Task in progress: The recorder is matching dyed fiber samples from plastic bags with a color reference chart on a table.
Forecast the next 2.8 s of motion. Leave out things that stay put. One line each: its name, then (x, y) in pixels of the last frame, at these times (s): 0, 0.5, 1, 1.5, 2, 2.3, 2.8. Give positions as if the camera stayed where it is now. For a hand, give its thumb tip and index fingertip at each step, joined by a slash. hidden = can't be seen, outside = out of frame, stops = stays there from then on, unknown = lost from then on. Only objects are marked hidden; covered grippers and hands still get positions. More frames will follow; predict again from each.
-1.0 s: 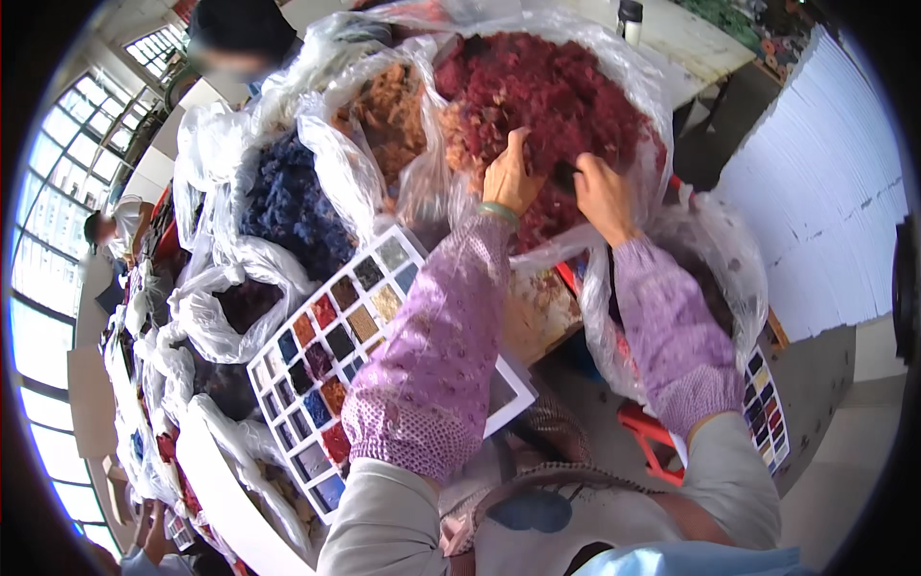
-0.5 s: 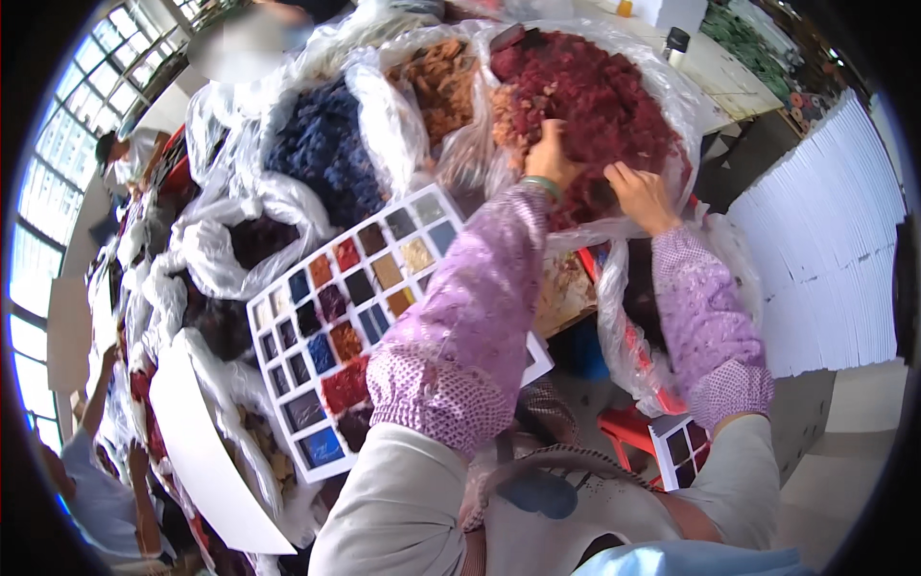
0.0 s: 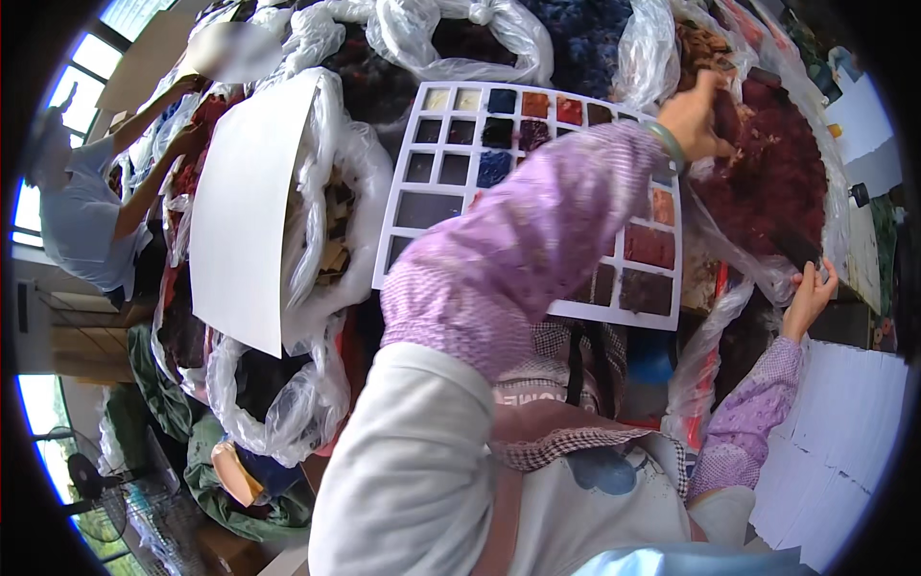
dark red fiber tuft: (724, 112) (422, 209) (433, 207) (423, 211) (423, 211) (423, 211) hidden
left hand: (720, 149)/(715, 87) (422, 226)/(425, 183) (422, 220)/(435, 193) (421, 250)/(428, 211) (412, 303)/(412, 270) (282, 361)/(278, 359) (289, 396)/(281, 377)
right hand: (806, 262)/(812, 254) (501, 267)/(493, 262) (447, 270)/(447, 253) (442, 291)/(429, 270) (421, 260)/(416, 247) (352, 223)/(354, 220) (335, 191)/(335, 179)

